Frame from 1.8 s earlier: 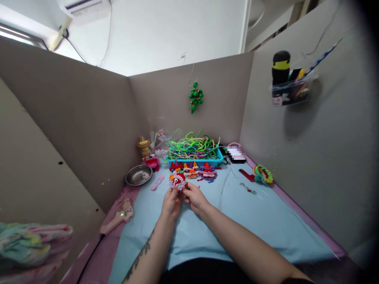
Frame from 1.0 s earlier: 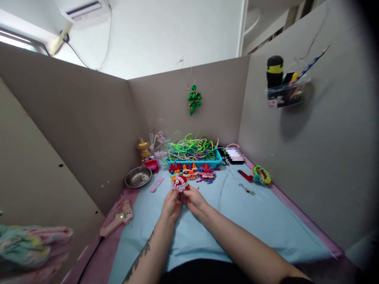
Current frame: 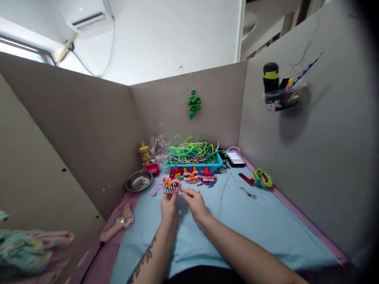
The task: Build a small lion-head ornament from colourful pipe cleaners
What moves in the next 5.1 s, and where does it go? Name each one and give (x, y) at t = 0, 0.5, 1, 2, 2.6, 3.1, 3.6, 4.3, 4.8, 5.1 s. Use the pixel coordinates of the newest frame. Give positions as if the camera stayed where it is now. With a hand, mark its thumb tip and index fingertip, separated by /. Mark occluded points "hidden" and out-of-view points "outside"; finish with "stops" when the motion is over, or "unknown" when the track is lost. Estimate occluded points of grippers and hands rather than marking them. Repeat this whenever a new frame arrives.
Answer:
left hand: (176, 190)/(174, 187) (177, 190)/(176, 189) (178, 191)/(177, 189) (181, 192)/(178, 191) (181, 193)/(179, 192) (180, 192)/(180, 193) (180, 192)/(180, 189) stops

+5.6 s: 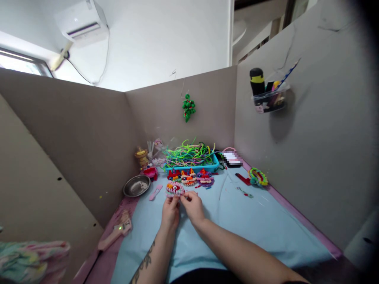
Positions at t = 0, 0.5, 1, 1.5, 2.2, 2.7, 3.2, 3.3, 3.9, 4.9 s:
pink and red pipe-cleaner lion head: (175, 189) (175, 189) (177, 189) (178, 189) (176, 190) (175, 190) (171, 188) (174, 189) (184, 191) (184, 191)
left hand: (178, 195)/(177, 194) (178, 195)/(177, 193) (176, 196)/(179, 195) (177, 196)/(180, 196) (178, 197)/(179, 195) (180, 196)/(180, 193) (176, 195)/(175, 191) (177, 195)/(177, 192) (184, 198)/(183, 197) (187, 199)/(187, 203)
right hand: (182, 196)/(182, 200) (181, 196)/(182, 199) (179, 196)/(181, 195) (178, 196)/(179, 194) (179, 195)/(180, 194) (180, 194)/(180, 195) (183, 191)/(184, 187) (185, 188)/(185, 184) stops

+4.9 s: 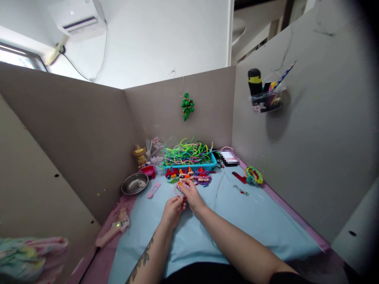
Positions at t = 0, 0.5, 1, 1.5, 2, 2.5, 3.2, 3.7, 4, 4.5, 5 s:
pink and red pipe-cleaner lion head: (182, 189) (182, 188) (181, 191) (181, 192) (179, 193) (179, 195) (178, 196) (178, 198) (178, 198) (174, 191) (180, 190)
left hand: (185, 196)/(185, 200) (184, 196)/(184, 197) (176, 192)/(178, 191) (178, 194)/(179, 197) (175, 193)/(178, 189) (175, 194)/(178, 193) (173, 192)/(178, 191) (174, 193)/(177, 193) (170, 192)/(175, 190) (166, 192)/(167, 187) (173, 193)/(175, 190)
right hand: (181, 187)/(183, 181) (181, 185)/(183, 181) (181, 184)/(181, 183) (178, 190)/(180, 186) (181, 194)/(178, 180) (179, 199)/(176, 186) (179, 202)/(174, 186) (179, 204)/(173, 188) (182, 196)/(176, 182) (183, 189)/(182, 189) (187, 182)/(184, 184)

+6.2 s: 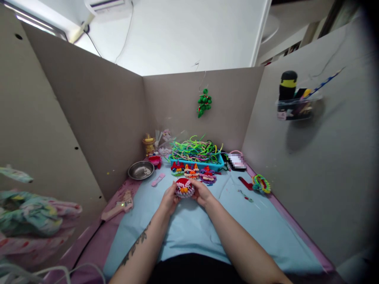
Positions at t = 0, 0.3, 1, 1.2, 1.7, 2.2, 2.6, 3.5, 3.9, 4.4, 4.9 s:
pink and red pipe-cleaner lion head: (184, 188) (183, 189) (184, 188) (184, 184) (182, 181) (182, 181) (182, 180) (178, 188) stops
left hand: (176, 181)/(183, 183) (177, 181)/(182, 183) (175, 181)/(183, 183) (172, 180)/(180, 182) (174, 183)/(177, 181) (175, 184)/(176, 182) (174, 183)/(175, 182) (173, 192)/(172, 183) (167, 192)/(170, 184) (166, 188)/(166, 179) (160, 180)/(158, 177)
right hand: (190, 179)/(189, 183) (189, 180)/(188, 184) (189, 179)/(187, 183) (192, 177)/(189, 179) (191, 179)/(191, 178) (190, 181)/(191, 178) (189, 182)/(189, 177) (188, 190)/(184, 185) (189, 191)/(184, 181) (187, 191)/(183, 180) (191, 193)/(189, 186)

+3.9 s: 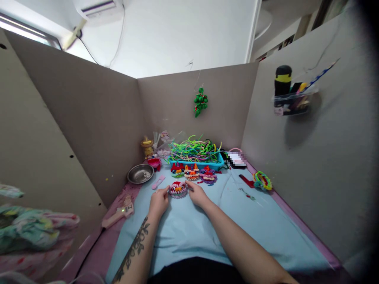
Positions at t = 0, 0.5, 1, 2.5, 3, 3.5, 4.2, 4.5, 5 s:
clear plastic bag of beads: hidden hidden hidden (181, 147) (183, 150) (181, 150) (189, 146) (173, 122) (168, 142)
left hand: (168, 195)/(170, 186) (166, 191)/(166, 182) (159, 183)/(158, 180) unknown
right hand: (190, 192)/(184, 182) (188, 193)/(183, 182) (192, 195)/(189, 188) (203, 142)/(200, 140) (203, 142)/(201, 139) (197, 138)/(195, 138) (191, 142)/(188, 137) (200, 139)/(198, 135) (211, 138)/(211, 137)

